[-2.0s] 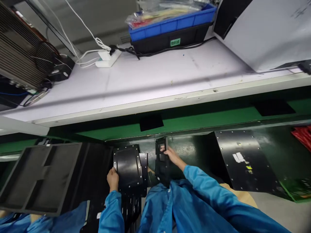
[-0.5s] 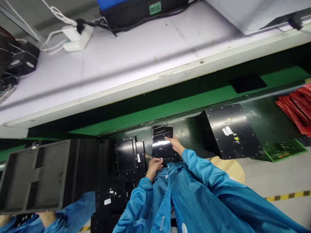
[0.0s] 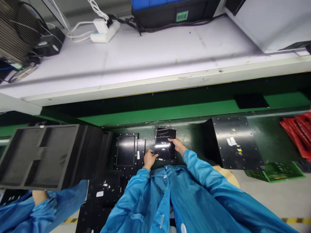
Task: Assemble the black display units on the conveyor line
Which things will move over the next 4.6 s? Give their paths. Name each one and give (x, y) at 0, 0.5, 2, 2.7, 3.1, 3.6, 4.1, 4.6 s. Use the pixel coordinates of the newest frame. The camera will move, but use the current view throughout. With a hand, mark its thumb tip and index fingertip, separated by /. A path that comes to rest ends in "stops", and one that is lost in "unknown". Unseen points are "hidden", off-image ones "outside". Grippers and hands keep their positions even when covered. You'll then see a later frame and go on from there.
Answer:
black fixture base plate: (165, 145) (165, 145) (168, 147) (169, 147) (169, 147) (170, 148) (168, 146) (168, 146)
black fixture cover plate: (126, 150) (126, 150) (126, 150) (126, 150) (126, 150) (126, 150) (126, 149) (142, 153)
glossy black display panel: (165, 144) (165, 145) (167, 147) (168, 148) (169, 148) (170, 148) (168, 146) (168, 146)
left hand: (157, 155)/(153, 152) (156, 155)/(153, 155) (160, 162)/(157, 163) (162, 134)/(157, 133) (162, 133)/(157, 134) (162, 131)/(160, 132) (126, 155)/(113, 155) (144, 163)/(142, 159)
right hand: (167, 138)/(169, 139) (167, 139)/(170, 137) (178, 162)/(181, 160) (173, 136)/(175, 132) (173, 136)/(176, 132) (175, 132)/(177, 130) (174, 146)/(174, 147) (137, 154)/(142, 151)

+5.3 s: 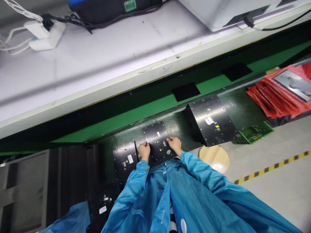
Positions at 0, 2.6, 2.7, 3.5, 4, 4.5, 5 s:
black fixture cover plate: (158, 142) (254, 105) (256, 104) (262, 99) stops
tall stack of black fixtures: (210, 122) (224, 121) (226, 119) (233, 109) stops
black fixture base plate: hidden hidden hidden hidden (130, 164) (134, 155) (126, 157)
black fixture cover plate: (126, 162) (126, 162) (126, 162) (126, 162) (127, 160) (130, 152) (122, 158)
left hand: (150, 144)/(148, 144) (225, 105)/(225, 112) (225, 104)/(228, 110) (150, 139)/(148, 137) (125, 157)/(114, 162) (133, 153)/(125, 154) (122, 158)/(125, 154)
right hand: (168, 140)/(168, 140) (272, 114)/(258, 117) (279, 112)/(263, 115) (235, 133)/(236, 136) (144, 152)/(146, 151) (136, 150)/(141, 152) (119, 155)/(122, 151)

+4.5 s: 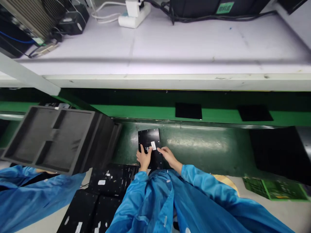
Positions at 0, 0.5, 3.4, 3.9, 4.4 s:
black fixture base plate: (151, 151) (147, 150) (179, 150) stops
black fixture cover plate: (150, 148) (145, 150) (136, 151) stops
glossy black display panel: (189, 111) (189, 111) (182, 147) (177, 150) (177, 150)
left hand: (150, 149)/(142, 146) (144, 150)/(146, 147) (167, 156)/(166, 158) (167, 157)/(166, 159) (170, 158)/(166, 159)
right hand: (158, 149)/(161, 152) (145, 146)/(146, 143) (188, 142)/(191, 146) unknown

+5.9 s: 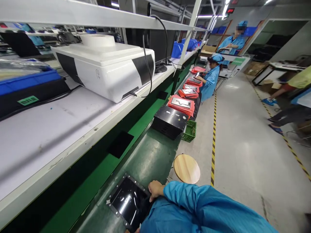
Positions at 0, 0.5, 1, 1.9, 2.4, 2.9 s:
black fixture base plate: (129, 202) (131, 202) (131, 196) (131, 202) (130, 192) (130, 192)
glossy black display panel: (130, 202) (132, 203) (132, 196) (131, 202) (130, 192) (130, 192)
right hand: (151, 206)/(153, 197) (154, 205)/(153, 198) (133, 180)/(133, 172) (124, 180)/(124, 174) unknown

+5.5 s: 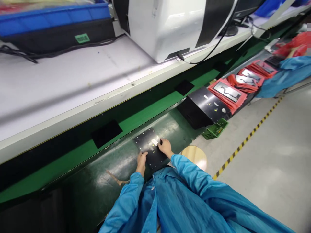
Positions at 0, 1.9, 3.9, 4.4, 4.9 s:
black fixture base plate: (152, 151) hidden (180, 122) stops
black fixture cover plate: (151, 148) hidden (179, 121) stops
short stack of black fixtures: hidden outside (93, 216) (97, 208) (97, 208)
black fixture base plate: hidden hidden hidden (100, 205) (129, 173)
black fixture cover plate: hidden outside (99, 205) (101, 198) (130, 171)
left hand: (146, 153)/(145, 150) outside unknown
right hand: (158, 144)/(160, 140) outside (90, 191)/(93, 183) (103, 195)/(107, 193) (123, 171)/(125, 165)

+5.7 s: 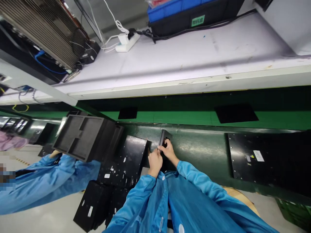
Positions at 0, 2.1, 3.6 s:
black fixture base plate: (166, 149) (173, 143) (175, 161)
black fixture cover plate: (161, 148) (132, 145) (132, 145)
glossy black display panel: (128, 113) (128, 105) hidden
left hand: (155, 151)/(157, 151) (126, 104)/(124, 106) unknown
right hand: (160, 147)/(165, 146) (176, 143)/(180, 142) (173, 160)/(171, 161)

